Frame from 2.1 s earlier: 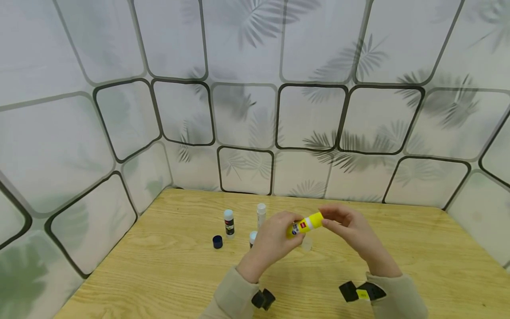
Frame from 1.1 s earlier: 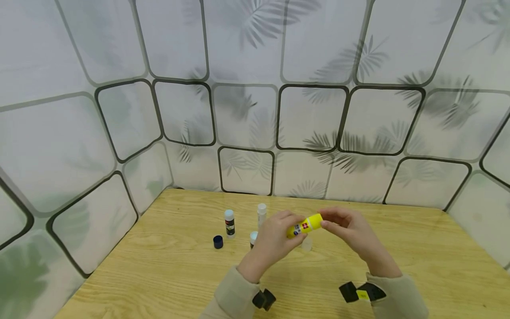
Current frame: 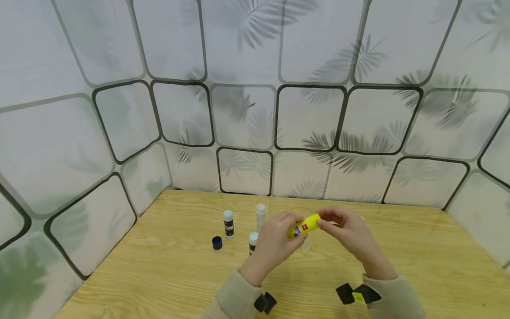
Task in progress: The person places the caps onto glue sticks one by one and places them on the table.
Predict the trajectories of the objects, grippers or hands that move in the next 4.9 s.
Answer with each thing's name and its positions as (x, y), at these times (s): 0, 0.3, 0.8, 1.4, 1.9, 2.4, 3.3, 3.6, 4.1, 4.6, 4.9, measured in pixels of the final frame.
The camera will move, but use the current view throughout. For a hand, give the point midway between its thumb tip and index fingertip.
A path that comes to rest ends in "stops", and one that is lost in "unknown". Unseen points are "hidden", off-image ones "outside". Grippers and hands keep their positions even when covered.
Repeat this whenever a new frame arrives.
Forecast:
yellow glue stick: (304, 227) (306, 227) (306, 229) (303, 225) (304, 225) (317, 221) (328, 221) (328, 224) (329, 228) stops
right hand: (315, 217) (313, 217) (311, 217) (305, 218) (306, 219) (320, 211) (330, 211) (330, 216) stops

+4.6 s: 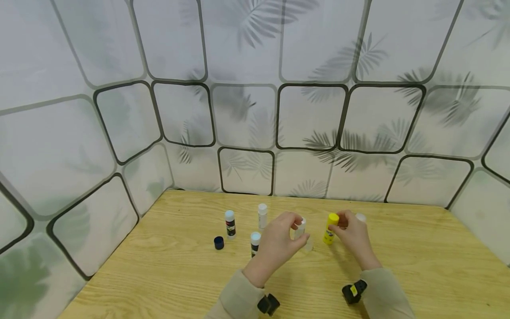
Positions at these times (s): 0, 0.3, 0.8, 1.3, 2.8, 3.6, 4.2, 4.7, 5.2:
left hand: (306, 228) (305, 228) (306, 228) (306, 228) (304, 227) (306, 218) (303, 215) (300, 221) (301, 228)
right hand: (332, 220) (332, 219) (333, 217) (333, 218) (336, 210) (343, 221) stops

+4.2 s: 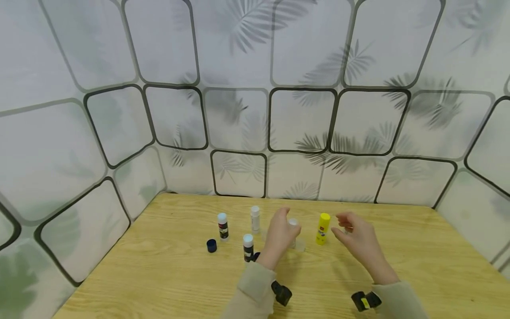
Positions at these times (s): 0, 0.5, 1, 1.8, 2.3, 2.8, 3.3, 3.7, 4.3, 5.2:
white glue stick: (292, 228) (292, 228) (292, 231) (291, 231) (296, 221) (292, 222) (281, 226) stops
left hand: (294, 216) (292, 223) (293, 229) (292, 231) (297, 222) (293, 225) (282, 229) (283, 231) stops
right hand: (334, 222) (333, 222) (332, 222) (332, 223) (332, 223) (332, 224) (322, 223) (310, 217) (302, 228) (298, 246)

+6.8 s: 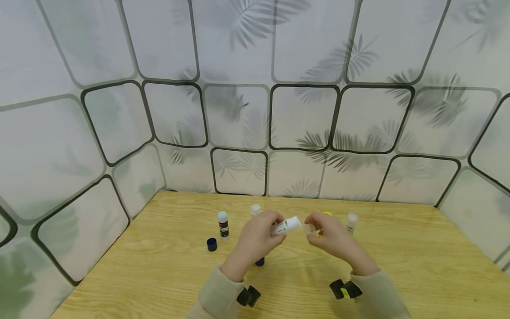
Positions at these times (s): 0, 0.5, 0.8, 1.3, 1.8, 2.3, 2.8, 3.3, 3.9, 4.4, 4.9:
white glue stick: (286, 226) (287, 227) (287, 227) (290, 229) (292, 230) (294, 228) (295, 229) (294, 228) (295, 228) (297, 229) (300, 229)
left hand: (285, 230) (286, 230) (286, 230) (288, 231) (291, 232) (292, 231) (293, 232) (293, 231) (293, 231) (297, 232) (299, 232)

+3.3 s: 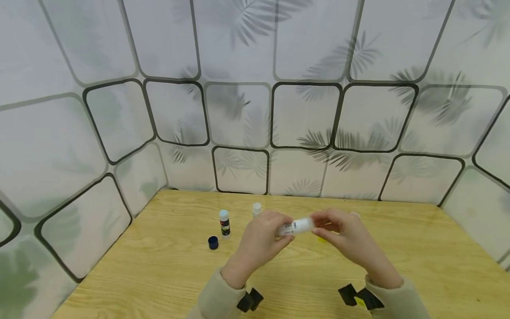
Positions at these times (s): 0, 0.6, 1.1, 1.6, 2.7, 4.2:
white glue stick: (296, 228) (297, 228) (298, 228) (301, 228) (290, 213) (298, 213)
clear plastic cap: (308, 224) (308, 224) (312, 222) (313, 220) (295, 204) (303, 203)
left hand: (294, 230) (294, 230) (298, 231) (300, 232) (291, 219) (281, 222)
right hand: (311, 224) (311, 224) (311, 223) (310, 219) (292, 211) (301, 208)

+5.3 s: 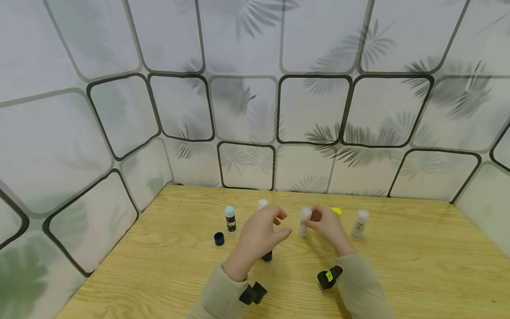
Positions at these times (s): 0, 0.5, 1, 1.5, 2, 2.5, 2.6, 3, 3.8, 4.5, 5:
dark blue glue stick: hidden hidden hidden (256, 249) (256, 249) (257, 244) (257, 244) (256, 242) (257, 202) stops
right hand: (306, 218) (305, 217) (306, 215) (309, 206) (311, 205) (311, 205) (312, 205) (312, 205) (309, 203) (280, 222) (267, 243)

